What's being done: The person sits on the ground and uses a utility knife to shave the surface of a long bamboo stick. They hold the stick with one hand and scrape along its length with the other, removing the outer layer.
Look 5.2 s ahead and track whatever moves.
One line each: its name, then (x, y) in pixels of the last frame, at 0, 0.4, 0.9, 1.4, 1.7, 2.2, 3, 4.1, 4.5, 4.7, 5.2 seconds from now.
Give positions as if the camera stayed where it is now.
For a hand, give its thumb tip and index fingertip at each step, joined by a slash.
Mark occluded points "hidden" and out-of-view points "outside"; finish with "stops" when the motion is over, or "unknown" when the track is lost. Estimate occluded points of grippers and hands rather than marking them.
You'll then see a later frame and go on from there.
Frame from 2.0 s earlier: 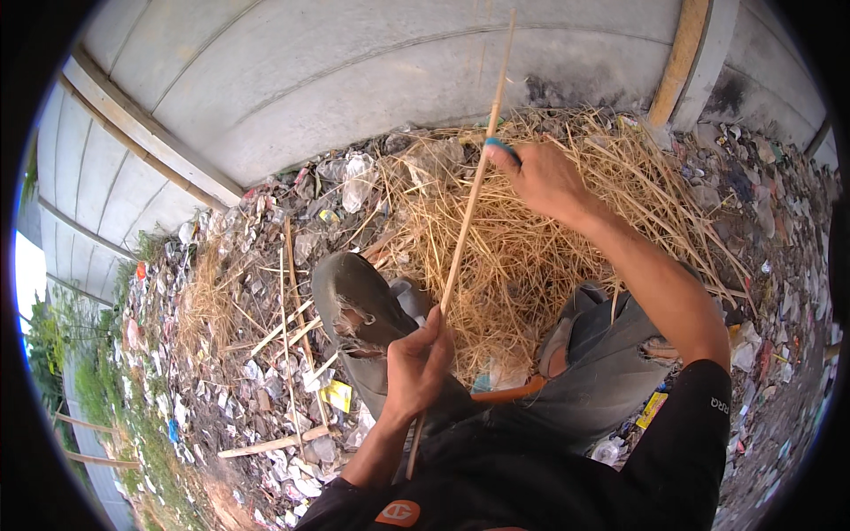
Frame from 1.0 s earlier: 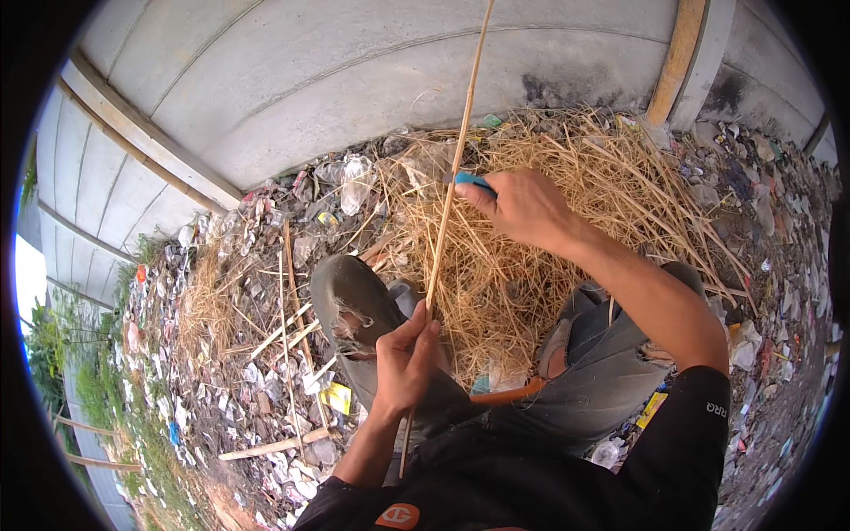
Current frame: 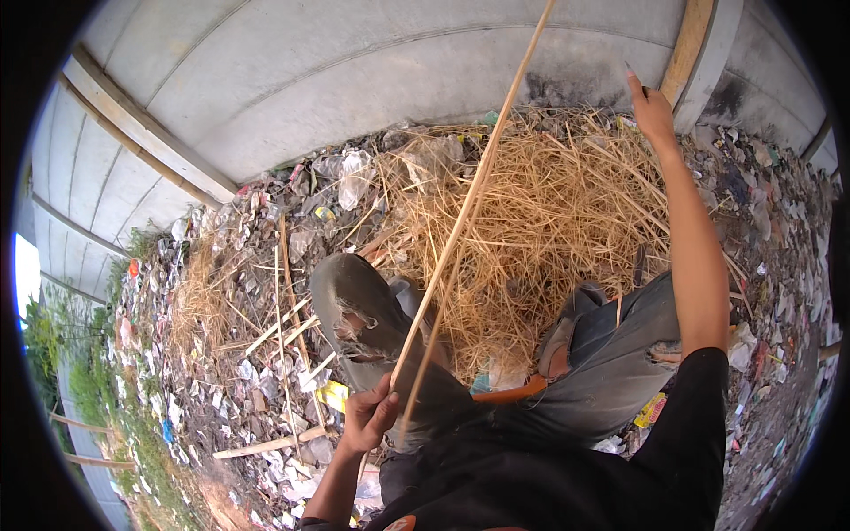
long bamboo stick: (460, 226) (434, 207) (451, 213) (461, 227) (473, 239) (489, 258) (469, 258) (449, 288) (465, 281) (469, 266) (443, 264)
blue utility knife: (641, 88) (536, 128) (525, 133) (579, 88) (609, 86) (646, 91) (586, 108) (559, 156) (576, 122) (607, 94) (684, 119)
left hand: (393, 398)/(399, 378) (398, 361)/(402, 335) (387, 369)/(391, 347) (371, 386)/(375, 371) (368, 397)/(373, 385) (356, 414)/(368, 404) (343, 410)/(353, 411) (322, 418)/(335, 415) (328, 419)/(335, 422) (329, 418)/(336, 420) (321, 433)/(336, 427)
right hand: (627, 75)/(637, 108) (524, 131)/(547, 150) (513, 138)/(534, 156) (569, 91)/(585, 119) (598, 84)/(609, 113) (639, 87)/(643, 114) (584, 121)/(585, 114) (566, 187)/(563, 174) (563, 139)/(566, 140) (586, 100)/(596, 115) (668, 120)/(680, 140)

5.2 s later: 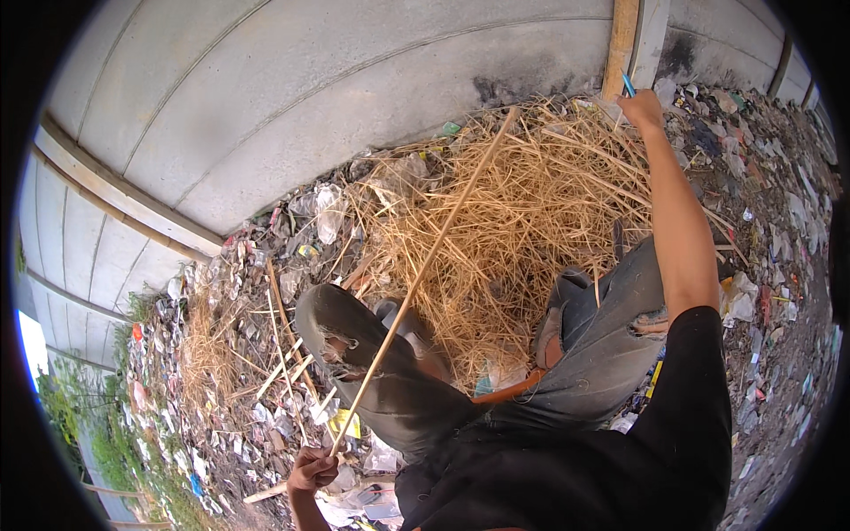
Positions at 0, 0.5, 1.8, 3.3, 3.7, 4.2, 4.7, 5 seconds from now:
long bamboo stick: (418, 279) (390, 236) (428, 225) (413, 240) (412, 244) (418, 238) (426, 242) (414, 242)
blue utility knife: (628, 86) (463, 151) (514, 117) (432, 260) (426, 296) (450, 192) (449, 207) (441, 223)
left hand: (332, 456)/(345, 449) (386, 339)/(402, 322) (397, 390)/(401, 366) (417, 339)/(412, 322) (414, 343)/(408, 327) (406, 363)/(421, 352) (428, 343)/(436, 325) (419, 337)/(415, 318)
right hand: (612, 91)/(629, 108) (455, 158)/(484, 175) (490, 89)/(476, 115) (419, 268)/(461, 271) (415, 305)/(453, 301) (426, 207)/(448, 220) (417, 239)/(430, 240) (426, 242)/(450, 245)

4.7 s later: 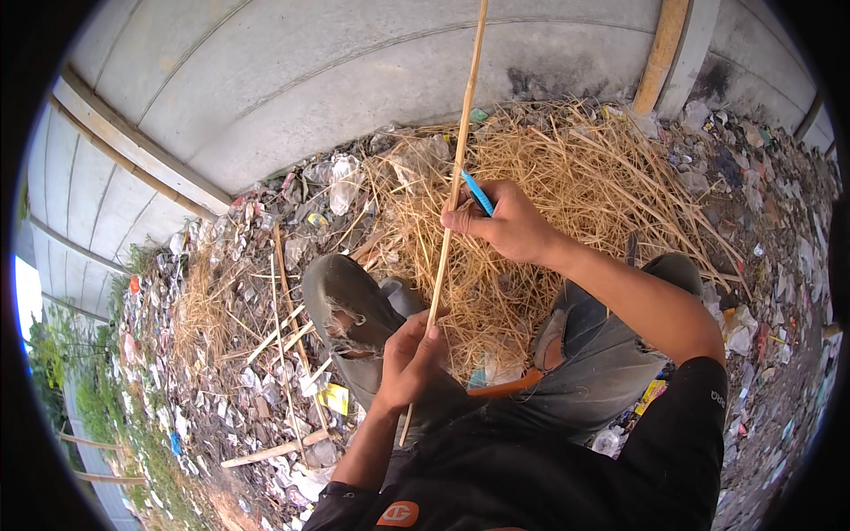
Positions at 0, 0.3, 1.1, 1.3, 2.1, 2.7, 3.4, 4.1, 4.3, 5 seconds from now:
long bamboo stick: (449, 226) (434, 224) (404, 219) (401, 222) (423, 221) (421, 214) (472, 222) (473, 223) (489, 223) (453, 225)
blue utility knife: (478, 194) (470, 209) hidden hidden (446, 291) (464, 247) (499, 161) (508, 141) (557, 133) (468, 224)
left hand: (436, 330)/(446, 312) (427, 323)/(425, 302) (412, 304)/(415, 281) (409, 304)/(415, 281) (420, 299)/(427, 276) (420, 308)/(430, 280) (438, 341)/(445, 317) (428, 364)/(441, 348) (420, 379)/(436, 366) (424, 321)/(429, 303)
right hand: (441, 222)/(453, 225) (452, 226)/(475, 233) unknown

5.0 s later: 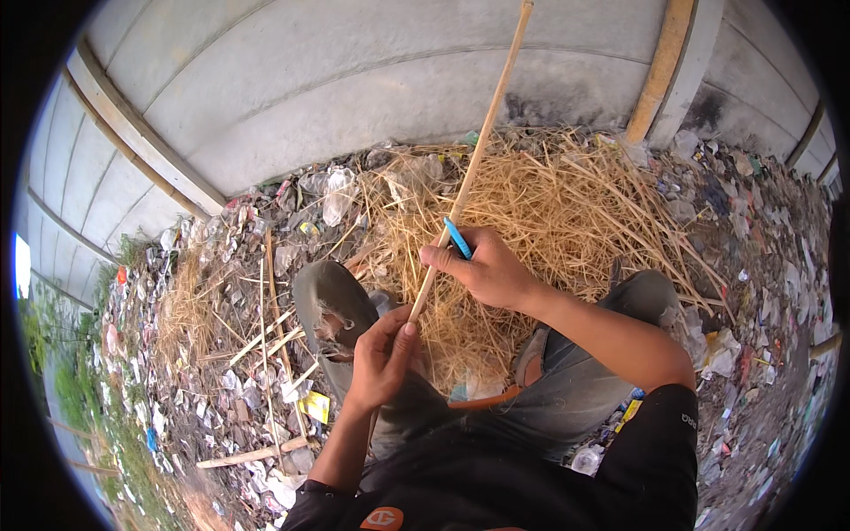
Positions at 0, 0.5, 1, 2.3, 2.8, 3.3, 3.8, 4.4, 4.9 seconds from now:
long bamboo stick: (444, 239) (418, 211) (472, 228) (437, 235) (474, 237) (442, 240) stops
blue utility knife: (458, 239) (536, 169) (549, 161) (529, 148) (506, 187) (467, 225) (449, 258) (492, 169) (462, 224)
left hand: (411, 330)/(416, 313) (392, 309)/(389, 282) (425, 330)/(434, 315) (417, 340)/(416, 321) (436, 334)/(450, 317) (423, 329)/(421, 309) (413, 337)/(408, 313) (408, 347)/(407, 327) (405, 351)/(410, 337)
right hand: (427, 250)/(436, 265) (494, 155)/(489, 170) (511, 149)/(497, 165) (515, 157)/(532, 195) (473, 199)/(492, 223) (448, 241)/(480, 249) (443, 251)/(478, 256) (464, 195)/(488, 218) (456, 216)/(483, 231)

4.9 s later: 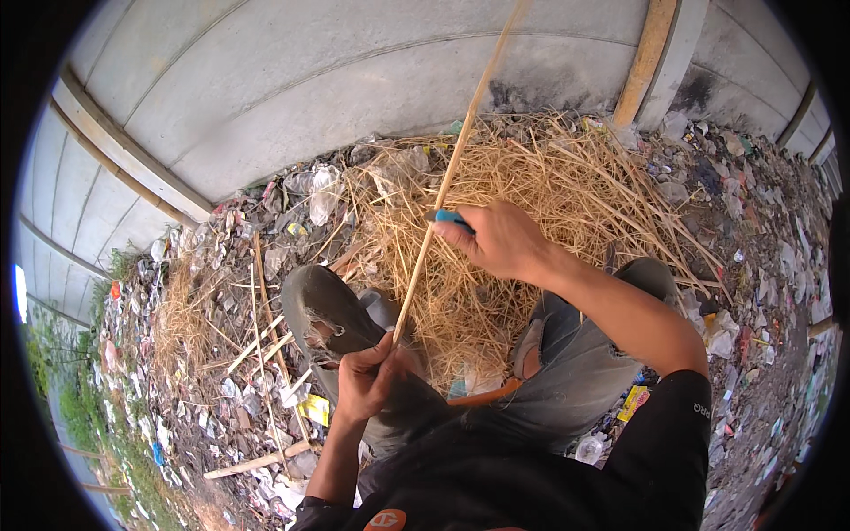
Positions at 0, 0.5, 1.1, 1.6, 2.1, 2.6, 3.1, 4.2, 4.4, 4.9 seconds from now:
long bamboo stick: (430, 232) (437, 232) (438, 236) (432, 241) (422, 240) (421, 245) (420, 237) (460, 236) (459, 243) (464, 234)
blue utility knife: (452, 219) (491, 136) (490, 153) (482, 177) (425, 278) (460, 204) (449, 214) (531, 144) (546, 131) (501, 190)
left hand: (399, 353)/(404, 338) (394, 365)/(399, 348) (388, 371)/(392, 359) (375, 367)/(375, 345) (382, 351)/(378, 331) (380, 347)/(371, 344) (376, 341)/(370, 344) (376, 360)/(369, 361) (390, 365)/(382, 366) (431, 336)/(434, 339)
right hand: (445, 211)/(474, 225) (463, 156)/(490, 183) (466, 170)/(494, 195) (466, 183)/(499, 211) (421, 271)/(459, 274) (441, 223)/(472, 236) (436, 228)/(471, 236) (544, 90)/(544, 128) (519, 106)/(515, 127) (467, 182)/(470, 198)

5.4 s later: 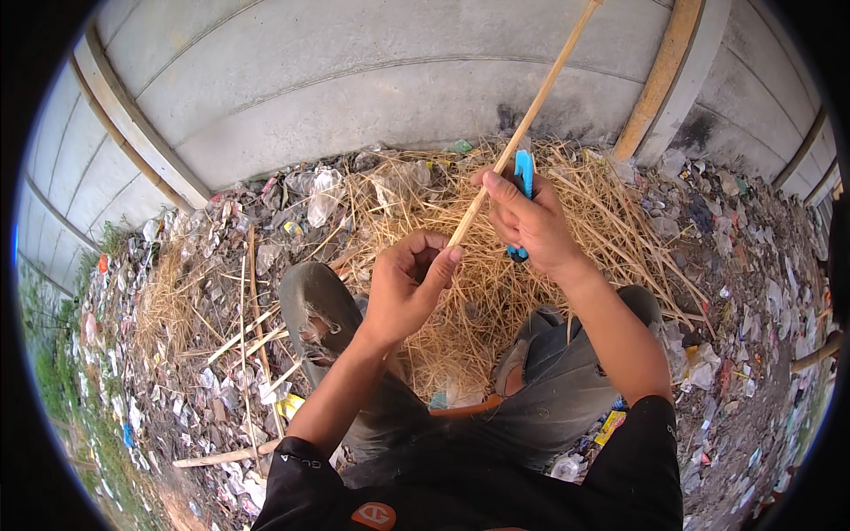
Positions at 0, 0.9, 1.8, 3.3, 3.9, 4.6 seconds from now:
long bamboo stick: (460, 235) (437, 232) (409, 270) (396, 290) (409, 248) (461, 228)
blue utility knife: (523, 192) (460, 244) (461, 200) (501, 155) (527, 99) (575, 131)
left hand: (457, 255)/(453, 257) (435, 266)/(436, 246) (403, 322)/(396, 297) (367, 370)/(373, 342) (374, 319)/(395, 298) (418, 294)/(427, 274)
right hand: (491, 178)/(482, 189) (448, 252)/(466, 258) (447, 216)/(474, 227) (488, 156)/(498, 166) (514, 103)/(537, 114) (556, 122)/(561, 117)

